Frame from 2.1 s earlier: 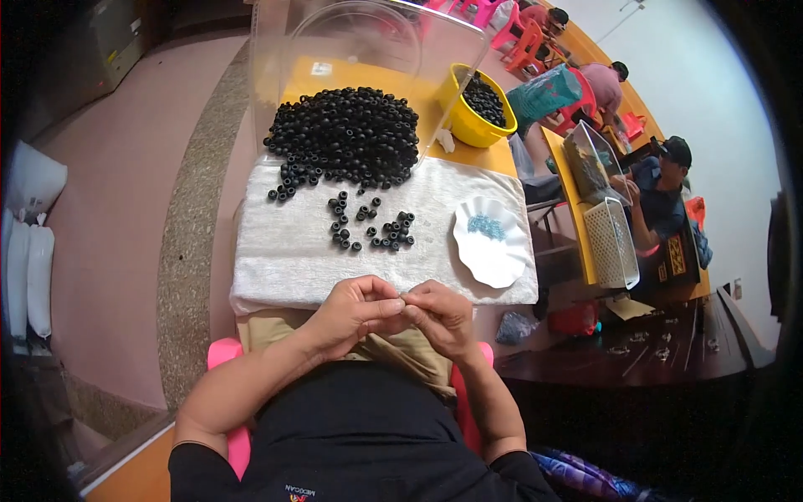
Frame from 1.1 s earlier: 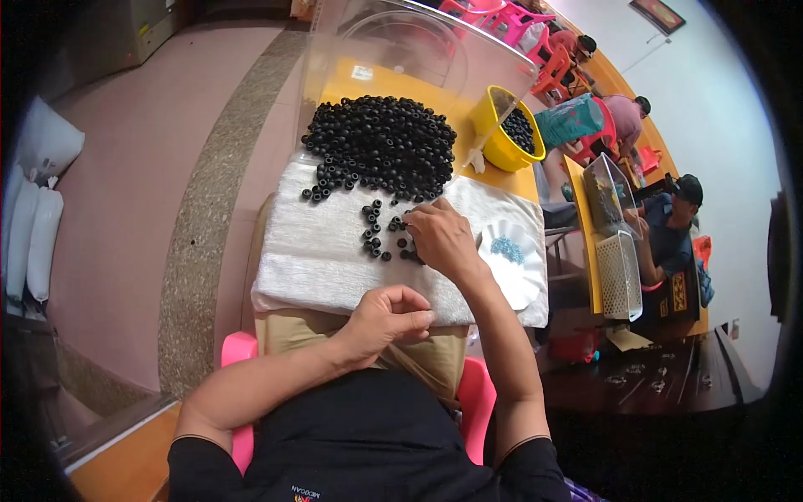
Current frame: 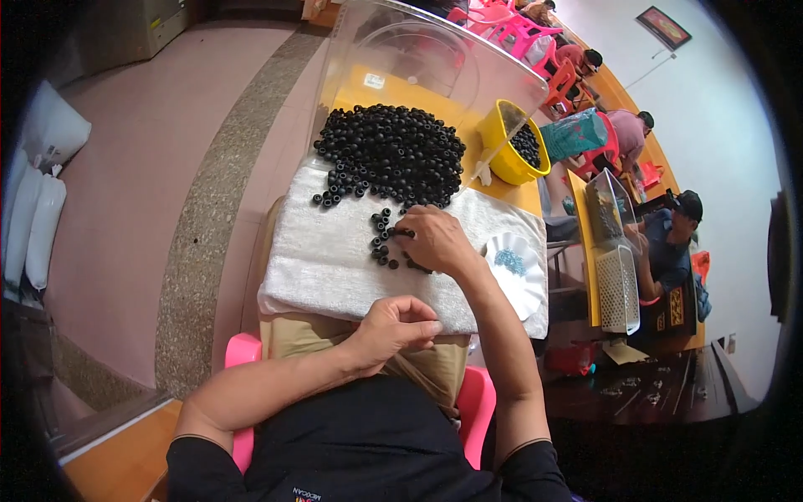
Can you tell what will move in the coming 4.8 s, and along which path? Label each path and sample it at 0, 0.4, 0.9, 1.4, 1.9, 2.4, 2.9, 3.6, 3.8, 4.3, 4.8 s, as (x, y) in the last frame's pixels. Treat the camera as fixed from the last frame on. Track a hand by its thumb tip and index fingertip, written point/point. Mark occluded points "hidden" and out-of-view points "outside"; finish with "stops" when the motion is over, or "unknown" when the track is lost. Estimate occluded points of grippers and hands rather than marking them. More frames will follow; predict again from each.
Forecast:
left hand: (437, 326)/(434, 322) (438, 327)/(435, 321) (439, 324)/(435, 319) (429, 312)/(427, 305) (429, 319)/(435, 304) (427, 319)/(434, 308) (426, 329)/(433, 317) (427, 324)/(429, 314) (427, 324)/(430, 314) (429, 323)/(430, 315) (426, 315)/(426, 308)
right hand: (407, 237)/(402, 227) (416, 219)/(410, 214) (409, 220)/(408, 216) (427, 254)/(423, 241) (431, 298)/(430, 291) (434, 305)/(434, 296) (433, 320)/(435, 312) (438, 323)/(438, 316) (437, 324)/(439, 317) (441, 320)/(437, 312) (434, 315)/(435, 309)

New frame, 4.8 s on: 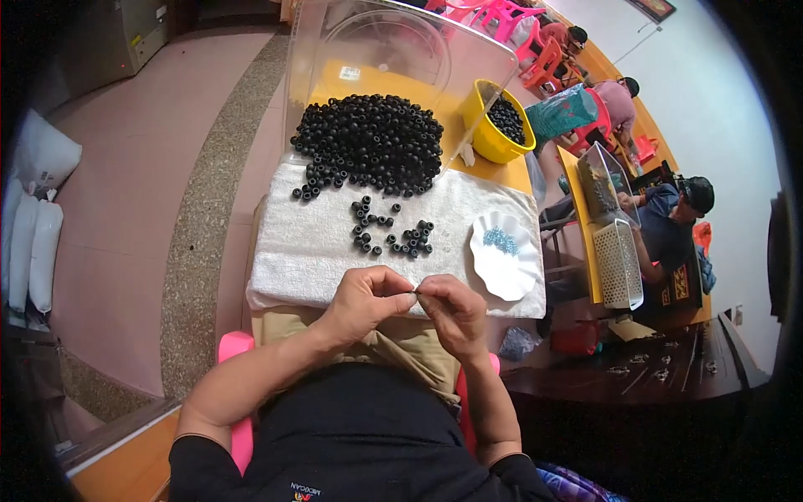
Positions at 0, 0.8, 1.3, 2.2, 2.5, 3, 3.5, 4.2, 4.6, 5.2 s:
left hand: (412, 300)/(412, 293) (409, 298)/(402, 288) (410, 299)/(402, 292) (414, 315)/(411, 310) (412, 317)/(409, 312) (415, 314)/(412, 310) (417, 316)/(415, 313) (417, 310)/(413, 308) (410, 300)/(406, 297) (399, 280)/(394, 280)
right hand: (421, 300)/(421, 293) (409, 303)/(421, 281) (410, 305)/(422, 288) (483, 253)/(489, 243) (532, 151)/(538, 146) (505, 198)/(505, 192) (455, 257)/(449, 248) (450, 276)/(442, 266) (449, 276)/(443, 267) (431, 258)/(431, 245)

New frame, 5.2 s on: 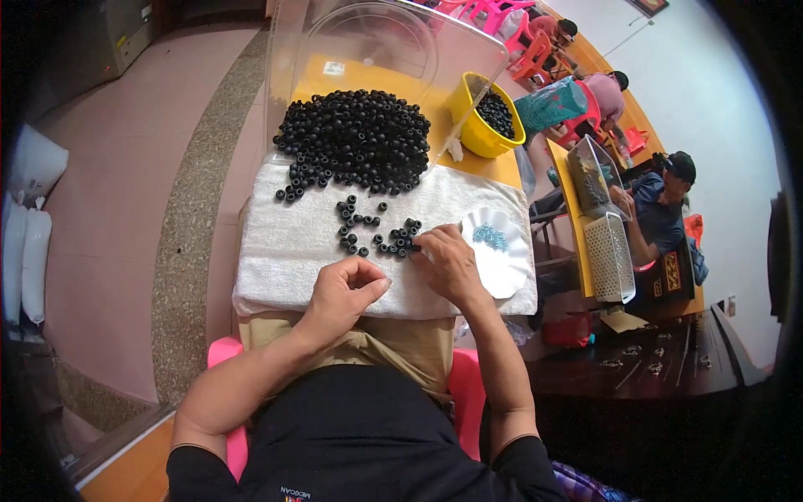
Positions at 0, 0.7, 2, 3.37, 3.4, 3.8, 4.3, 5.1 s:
left hand: (387, 282)/(382, 282) (349, 237)/(346, 238) (332, 222)/(327, 220) (331, 220)/(327, 221) (331, 220)/(327, 221) (338, 225)/(332, 225) (340, 226)/(334, 226) unknown
right hand: (419, 257)/(419, 244) (410, 255)/(407, 242) (368, 230)/(364, 219) (382, 204)/(373, 194) (379, 202)/(374, 193) (376, 195)/(372, 188) (382, 195)/(378, 188) (379, 200)/(371, 188)

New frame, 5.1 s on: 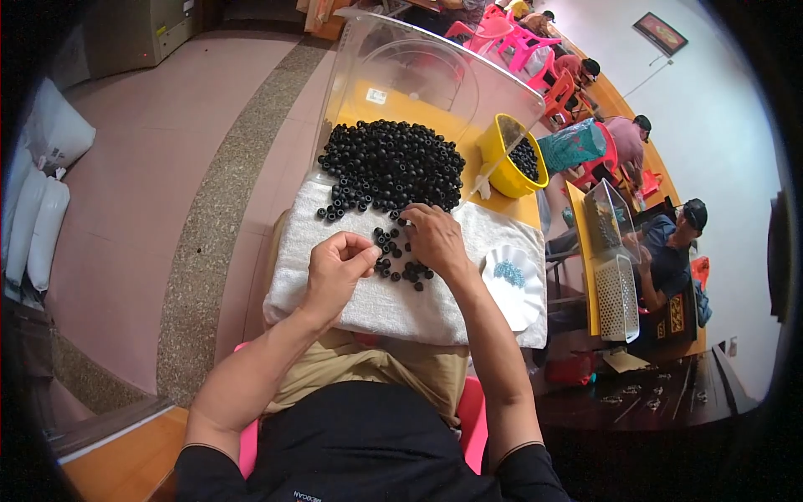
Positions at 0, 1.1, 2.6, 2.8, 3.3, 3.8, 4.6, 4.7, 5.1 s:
right hand: (411, 228)/(405, 216) (401, 222)/(399, 216) (398, 309)/(406, 303) (401, 311)/(409, 306) (416, 294)/(419, 287) (423, 252)/(418, 246) (409, 293)/(414, 277) (403, 299)/(408, 283) (401, 306)/(407, 288)

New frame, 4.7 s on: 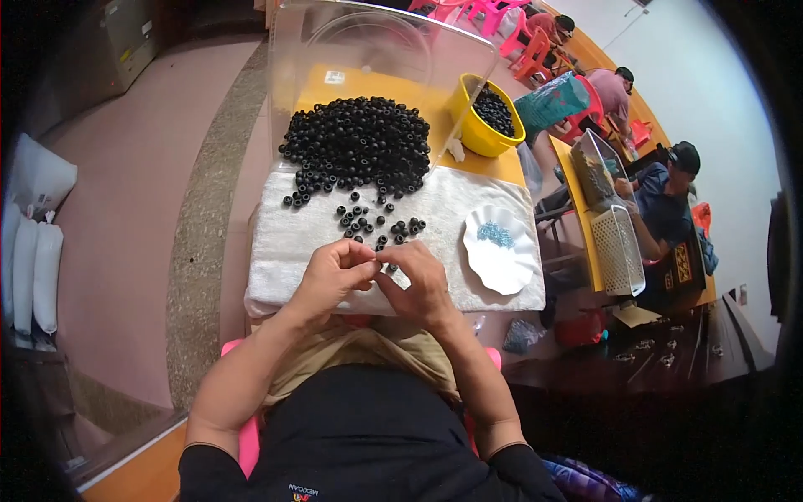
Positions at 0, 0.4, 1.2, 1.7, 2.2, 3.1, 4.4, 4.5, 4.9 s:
left hand: (376, 262)/(376, 259) (376, 276)/(374, 268) (375, 286)/(376, 274) (375, 287)/(374, 276) (381, 291)/(376, 280) (385, 286)/(380, 280) (396, 312)/(395, 300) stops
right hand: (380, 275)/(381, 258) (379, 283)/(381, 264) (379, 290)/(385, 277) (380, 291)/(388, 275) (382, 293)/(388, 283) (443, 271)/(441, 262) (406, 306)/(405, 301) stops

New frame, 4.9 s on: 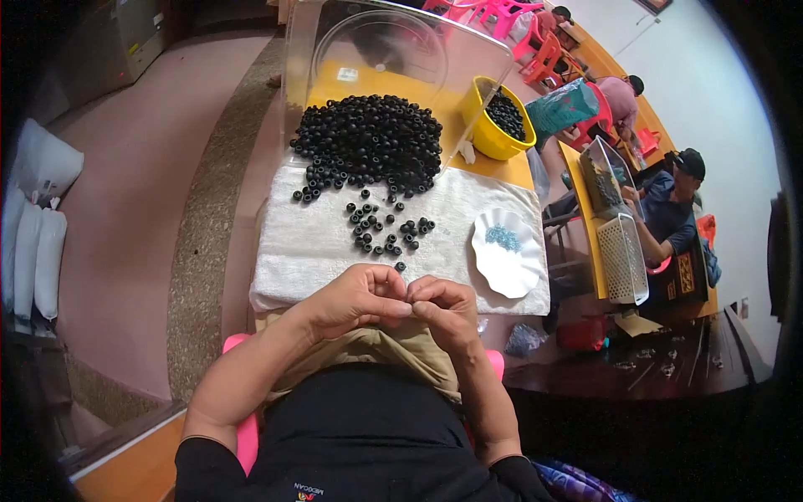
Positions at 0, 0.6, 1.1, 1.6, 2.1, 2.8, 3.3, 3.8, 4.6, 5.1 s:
black bead: hidden hidden hidden hidden hidden (395, 245) (391, 256) (396, 265) (391, 259) (392, 258)
left hand: (405, 308)/(403, 295) (406, 303)/(400, 290) (379, 252)/(376, 248) (357, 226)/(353, 224) (358, 229)/(351, 228) (374, 246)/(372, 243) (385, 261)/(385, 253) (389, 268)/(389, 261) (386, 263)/(381, 259) (386, 261)/(381, 259)
right hand: (414, 308)/(415, 302) (413, 307)/(406, 301) (409, 251)/(408, 241) (389, 210)/(380, 206) (384, 215)/(380, 205) (403, 247)/(396, 241) (398, 259)/(392, 253) (401, 272)/(396, 261) stops

